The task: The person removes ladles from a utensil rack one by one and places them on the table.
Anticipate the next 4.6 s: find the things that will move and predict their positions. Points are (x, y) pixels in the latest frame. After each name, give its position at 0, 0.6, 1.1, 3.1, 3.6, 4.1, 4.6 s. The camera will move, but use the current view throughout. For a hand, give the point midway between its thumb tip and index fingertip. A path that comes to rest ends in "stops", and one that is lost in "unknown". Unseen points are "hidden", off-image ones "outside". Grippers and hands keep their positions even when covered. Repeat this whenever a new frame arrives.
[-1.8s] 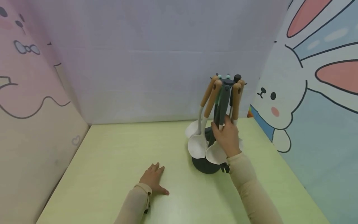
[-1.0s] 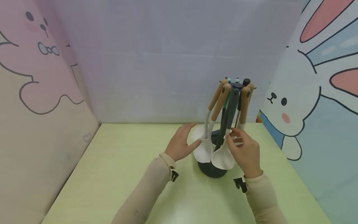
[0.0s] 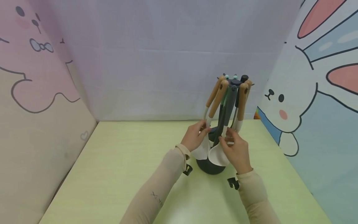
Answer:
white slotted ladle with wooden handle: (209, 121) (205, 117) (181, 107) hidden (99, 144) (101, 147) (101, 147)
left hand: (210, 128) (206, 124) (182, 116) unknown

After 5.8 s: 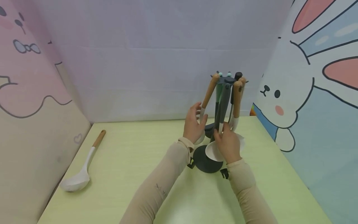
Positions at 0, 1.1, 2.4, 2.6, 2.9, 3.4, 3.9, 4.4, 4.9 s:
white ladle with wooden handle: (202, 113) (203, 113) (154, 113) (142, 121) (128, 134) (114, 149) (114, 154) (111, 156) (112, 157)
left hand: (203, 108) (204, 115) (156, 113) (144, 121) (130, 134) (115, 151) (113, 155) (110, 155) (118, 142)

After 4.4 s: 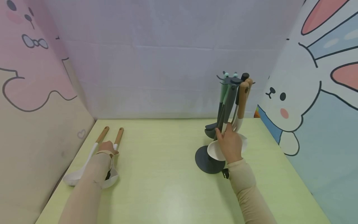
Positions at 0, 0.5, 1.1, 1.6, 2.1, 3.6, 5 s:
dark gray utensil rack: (220, 124) (220, 124) (221, 125) (223, 126) (225, 127) (230, 128) (231, 128)
black ladle with mint handle: (220, 103) (220, 103) (220, 103) (220, 103) (220, 103) (216, 115) (180, 101)
left hand: (113, 152) (121, 140) (168, 120) (188, 122) (206, 117) (214, 131) (175, 115)
right hand: (220, 129) (219, 129) (221, 126) (221, 129) (222, 134) (227, 135) (226, 136)

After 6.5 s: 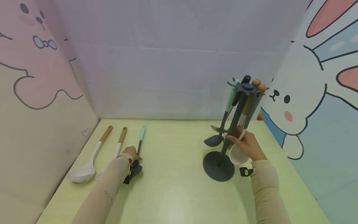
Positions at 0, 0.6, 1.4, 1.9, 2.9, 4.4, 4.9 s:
black ladle with mint handle: (225, 115) (225, 115) (225, 115) (225, 115) (228, 118) (218, 114) (196, 111)
left hand: (138, 160) (136, 163) (152, 138) (183, 132) (222, 132) (218, 131) (196, 125)

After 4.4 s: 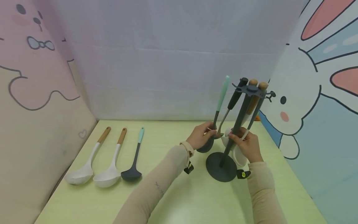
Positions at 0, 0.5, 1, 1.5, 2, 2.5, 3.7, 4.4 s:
black ladle with mint handle: (216, 114) (194, 112) (169, 126) (158, 142) (153, 150) (152, 151) (152, 134) (152, 134)
left hand: (216, 131) (194, 126) (170, 135) (157, 152) (153, 159) (149, 159) (193, 124) (217, 122)

